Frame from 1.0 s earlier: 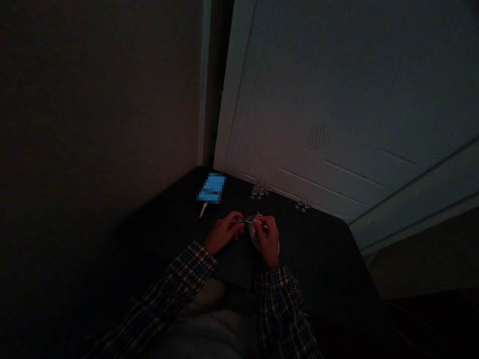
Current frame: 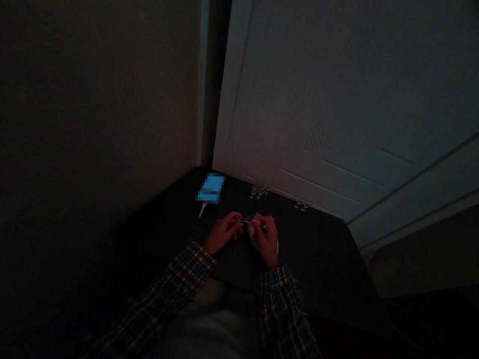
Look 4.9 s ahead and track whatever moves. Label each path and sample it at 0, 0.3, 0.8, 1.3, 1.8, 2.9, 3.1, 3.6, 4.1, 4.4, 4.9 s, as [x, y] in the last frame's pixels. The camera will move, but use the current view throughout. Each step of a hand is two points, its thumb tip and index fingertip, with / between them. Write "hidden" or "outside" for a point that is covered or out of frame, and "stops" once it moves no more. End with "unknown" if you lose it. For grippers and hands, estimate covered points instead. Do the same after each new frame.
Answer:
small metal clip: [245, 220] [245, 221] [245, 221] [245, 221] [245, 221] [244, 218] [235, 218] [235, 223] [239, 221] stops
left hand: [243, 224]/[244, 220] [243, 224]/[244, 220] [243, 224]/[244, 220] [243, 224]/[244, 220] [243, 224]/[244, 219] [241, 221]/[244, 213] [235, 215]/[239, 207] [237, 216]/[242, 211] [242, 223]/[238, 216] [241, 223]/[242, 217] [242, 225]/[245, 218]
right hand: [257, 223]/[254, 222] [257, 223]/[255, 222] [257, 223]/[254, 222] [256, 223]/[254, 222] [257, 223]/[254, 222] [257, 223]/[255, 224] [258, 222]/[256, 219] [259, 221]/[262, 215] [254, 224]/[253, 220] [253, 224]/[250, 222] [252, 226]/[249, 223]

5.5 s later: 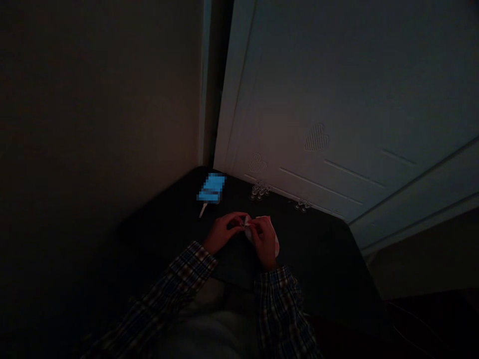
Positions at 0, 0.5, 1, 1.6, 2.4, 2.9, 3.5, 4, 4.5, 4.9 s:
left hand: [244, 229]/[248, 215] [244, 228]/[248, 218] [244, 228]/[246, 218] [243, 226]/[244, 218] [243, 227]/[245, 221] [244, 230]/[246, 218] [243, 229]/[244, 215] [243, 228]/[244, 214] [240, 221]/[238, 216] [240, 221]/[237, 217]

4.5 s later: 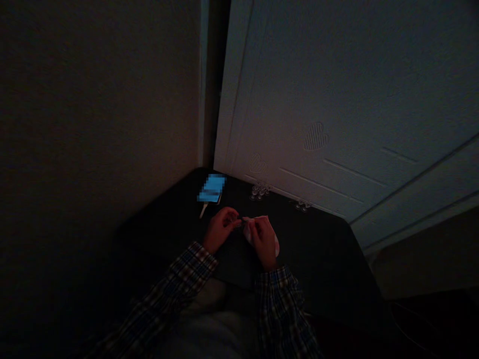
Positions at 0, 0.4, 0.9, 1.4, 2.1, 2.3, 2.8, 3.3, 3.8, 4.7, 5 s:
small metal clip: [242, 220] [244, 223] [244, 221] [245, 223] [249, 235] [250, 231] [250, 225] [249, 224] [246, 224] [243, 221] [243, 220]
white cloth: [260, 231] [260, 233] [260, 231] [260, 232] [264, 240] [262, 239] [255, 240] [255, 241] [254, 244] stops
left hand: [241, 221]/[239, 216] [241, 221]/[238, 217] [241, 222]/[238, 218] [243, 223]/[240, 219] [251, 239]/[253, 233] [252, 236]/[250, 236] [247, 228]/[247, 226] [245, 226]/[245, 224] [244, 224]/[246, 218] [245, 224]/[246, 211] [245, 224]/[244, 213]
right hand: [254, 223]/[249, 224] [258, 223]/[252, 222] [257, 223]/[250, 217] [255, 224]/[250, 220] [259, 225]/[256, 225] [261, 226]/[256, 225] [262, 222]/[256, 221] [258, 224]/[256, 222] [256, 224]/[251, 231] stops

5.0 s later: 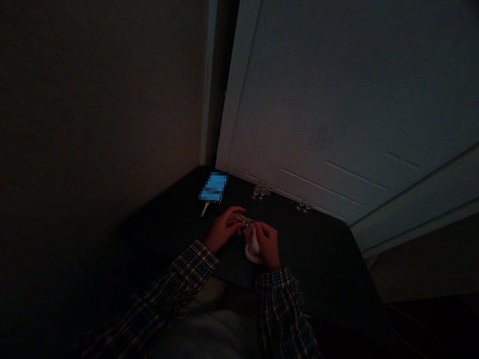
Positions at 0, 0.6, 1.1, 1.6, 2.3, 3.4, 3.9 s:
left hand: [246, 224]/[245, 213] [246, 223]/[243, 224] [246, 224]/[243, 225] [240, 217]/[239, 214] [244, 222]/[242, 218] stops
right hand: [257, 224]/[252, 232] [265, 221]/[264, 218] [261, 223]/[255, 224] [253, 226]/[249, 224] [255, 224]/[255, 224] [251, 228]/[249, 229] [252, 228]/[250, 228]

